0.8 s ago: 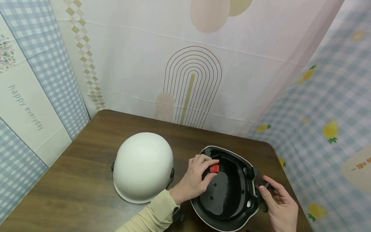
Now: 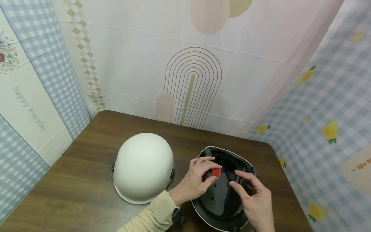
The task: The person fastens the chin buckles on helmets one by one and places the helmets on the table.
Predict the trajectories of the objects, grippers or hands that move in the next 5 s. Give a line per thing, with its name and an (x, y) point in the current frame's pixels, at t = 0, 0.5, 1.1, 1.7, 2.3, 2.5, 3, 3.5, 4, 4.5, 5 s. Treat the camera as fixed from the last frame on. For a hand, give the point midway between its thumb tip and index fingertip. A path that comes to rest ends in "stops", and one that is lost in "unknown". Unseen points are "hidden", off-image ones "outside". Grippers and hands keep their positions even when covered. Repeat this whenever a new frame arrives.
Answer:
left hand: (221, 173) (220, 170) (221, 174) (222, 176) (222, 177) (222, 177) (221, 177) (222, 176) (219, 176) (205, 160) (200, 162)
right hand: (235, 175) (228, 172) (225, 174) (225, 178) (224, 178) (224, 178) (221, 178) (223, 175) (230, 174) (237, 179) (243, 186)

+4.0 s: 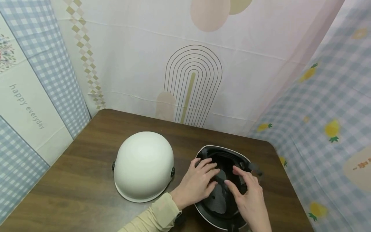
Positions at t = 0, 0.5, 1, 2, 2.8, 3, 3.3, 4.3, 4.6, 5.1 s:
white helmet with chin strap: (224, 188) (224, 189) (222, 186) (220, 180) (222, 178) (223, 178) (224, 180) (223, 181) (223, 180) (220, 180)
left hand: (219, 174) (205, 159) (201, 160) (204, 162) (205, 161) (206, 161) (205, 161) (204, 160) stops
right hand: (230, 173) (237, 178) (243, 185) (239, 181) (220, 180) (210, 179) (204, 175) (205, 168) (207, 166) (210, 164)

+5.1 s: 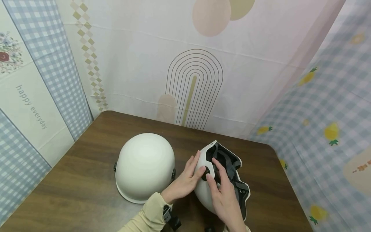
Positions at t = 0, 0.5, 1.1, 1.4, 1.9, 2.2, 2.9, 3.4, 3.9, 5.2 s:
left hand: (203, 159) (202, 158) (201, 157) (202, 157) (202, 156) (201, 156) (203, 156) (204, 155) (205, 154) (207, 152)
right hand: (211, 165) (216, 163) (221, 159) (223, 159) (228, 159) (229, 158) (235, 156) (238, 155) (241, 153) (242, 154)

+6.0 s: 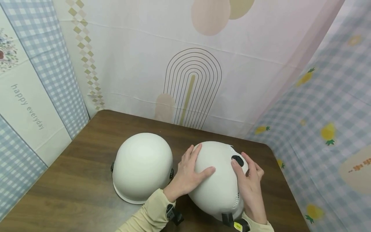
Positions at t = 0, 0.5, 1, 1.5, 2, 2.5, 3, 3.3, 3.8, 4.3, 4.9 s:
right hand: (239, 156) (242, 156) (243, 158) (246, 161) (250, 163) (250, 166) (240, 171) (237, 171) (238, 172) (237, 175) (236, 175)

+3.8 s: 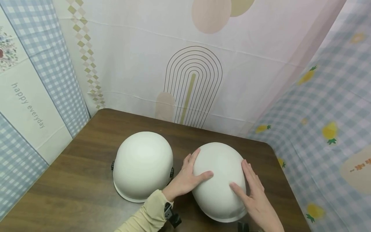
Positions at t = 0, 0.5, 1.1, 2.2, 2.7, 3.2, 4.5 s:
right hand: (238, 171) (237, 175) (236, 174) (238, 178) stops

